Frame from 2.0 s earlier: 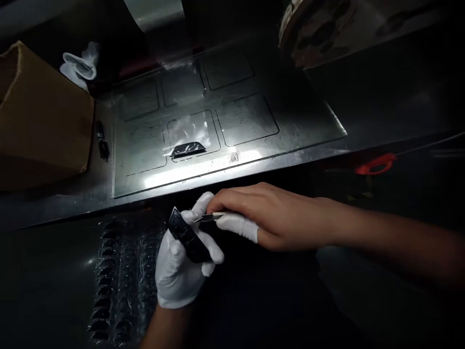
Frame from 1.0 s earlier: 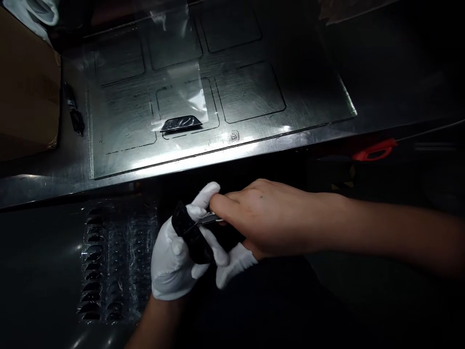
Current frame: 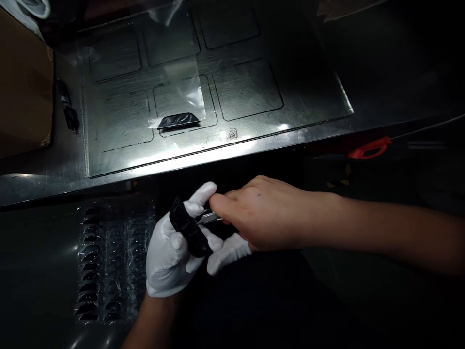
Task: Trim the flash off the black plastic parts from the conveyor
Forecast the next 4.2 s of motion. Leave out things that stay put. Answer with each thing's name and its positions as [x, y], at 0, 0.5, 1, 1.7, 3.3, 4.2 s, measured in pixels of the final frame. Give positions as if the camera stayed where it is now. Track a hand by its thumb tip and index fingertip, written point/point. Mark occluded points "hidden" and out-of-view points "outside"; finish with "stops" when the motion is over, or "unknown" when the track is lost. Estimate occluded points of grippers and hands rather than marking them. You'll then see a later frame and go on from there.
utility knife marked A06: [214, 218] [214, 216] [225, 213] [235, 190] hidden [206, 206]
black plastic part: [190, 229] [191, 225] [204, 218] [220, 221] [169, 216] [161, 219]
left hand: [174, 235]/[197, 206] [177, 229]/[198, 204] [195, 219]/[208, 200] [216, 221]/[226, 205] [163, 220]/[165, 199] [171, 222]/[161, 204]
right hand: [234, 226]/[223, 216] [219, 236]/[222, 215] [227, 233]/[234, 214] [255, 190]/[222, 180] unknown

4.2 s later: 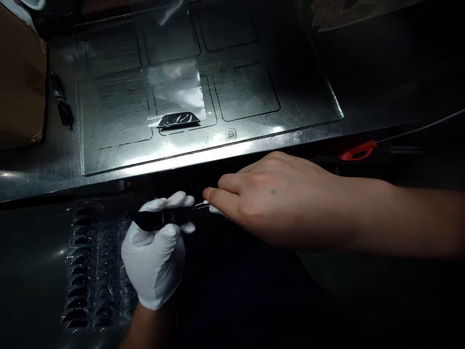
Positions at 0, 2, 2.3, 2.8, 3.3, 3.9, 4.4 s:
utility knife marked A06: [206, 205] [291, 95] stops
black plastic part: [161, 217] [201, 202] [197, 203] [212, 196] [204, 192] [192, 205] [186, 204]
red air blow gun: [358, 151] hidden [332, 212] [275, 214] [293, 215] [399, 161] [361, 153]
left hand: [172, 220]/[161, 202] [201, 197]/[208, 181] [190, 199]/[197, 185] [211, 191]/[211, 190] [205, 188]/[205, 187] [184, 203]/[194, 184] [178, 202]/[182, 180]

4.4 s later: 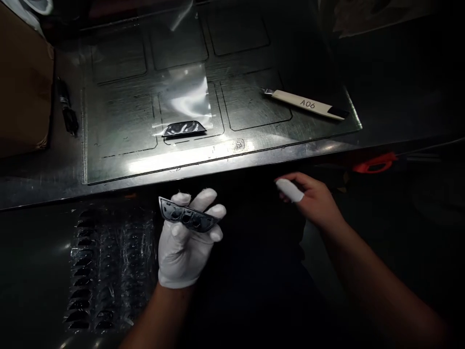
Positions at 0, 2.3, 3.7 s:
utility knife marked A06: [305, 104] [307, 93] [274, 82]
black plastic part: [189, 215] [182, 112] [182, 112]
left hand: [181, 223]/[186, 197] [99, 116]/[94, 98] [174, 128]/[196, 125]
right hand: [278, 183]/[277, 182] [308, 110]/[297, 91] [311, 113]/[282, 77]

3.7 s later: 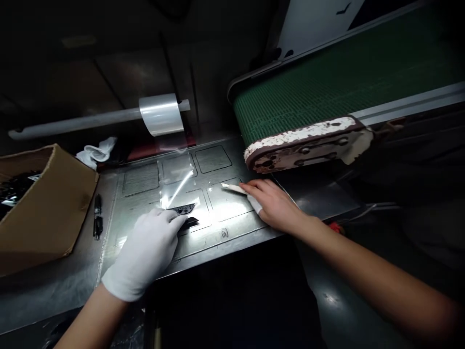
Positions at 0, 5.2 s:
right hand: [266, 204]/[243, 185] outside

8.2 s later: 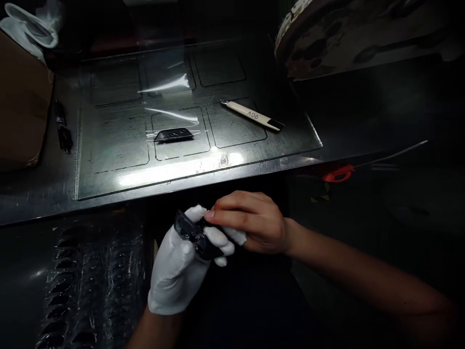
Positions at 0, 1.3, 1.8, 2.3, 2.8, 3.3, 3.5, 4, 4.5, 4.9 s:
utility knife marked A06: [252, 115] hidden [230, 113] [218, 175] [195, 236] [196, 235] [197, 237] [212, 237] [245, 197] [232, 201]
black plastic part: [198, 238] hidden hidden hidden [171, 263] [176, 256] [174, 252] [193, 237] [232, 228] [226, 232]
right hand: [223, 224]/[206, 213] outside [231, 130]/[231, 111] [231, 180]/[203, 172] [211, 288]/[198, 251] [214, 268]/[211, 247] [201, 276]/[213, 243] [212, 274]/[225, 239] [271, 200]/[239, 187] [253, 195]/[232, 196]

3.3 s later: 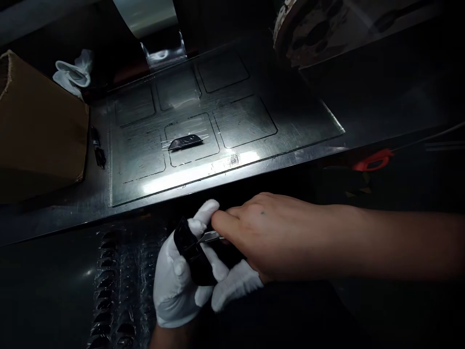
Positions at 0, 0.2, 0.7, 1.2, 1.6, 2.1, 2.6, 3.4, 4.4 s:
utility knife marked A06: [214, 236] [214, 237] [234, 236] [286, 185] [265, 194] [302, 142] [219, 230] [220, 233] [223, 230]
black plastic part: [194, 253] [193, 250] [209, 236] [247, 227] [241, 231] [227, 248] [181, 235] [184, 234] [184, 239]
left hand: [179, 255]/[202, 219] [173, 255]/[203, 219] [197, 237]/[212, 214] [242, 227]/[249, 210] [242, 231]/[244, 215] [223, 240]/[242, 248] [173, 237]/[178, 218] [180, 237]/[180, 220] [200, 237]/[184, 222]
right hand: [234, 268]/[228, 246] [220, 275]/[230, 243] [230, 272]/[243, 239] [286, 197]/[251, 186] [267, 193]/[246, 195] [250, 214]/[259, 217] [244, 221]/[226, 228] [247, 226]/[240, 232] [242, 224]/[231, 222]

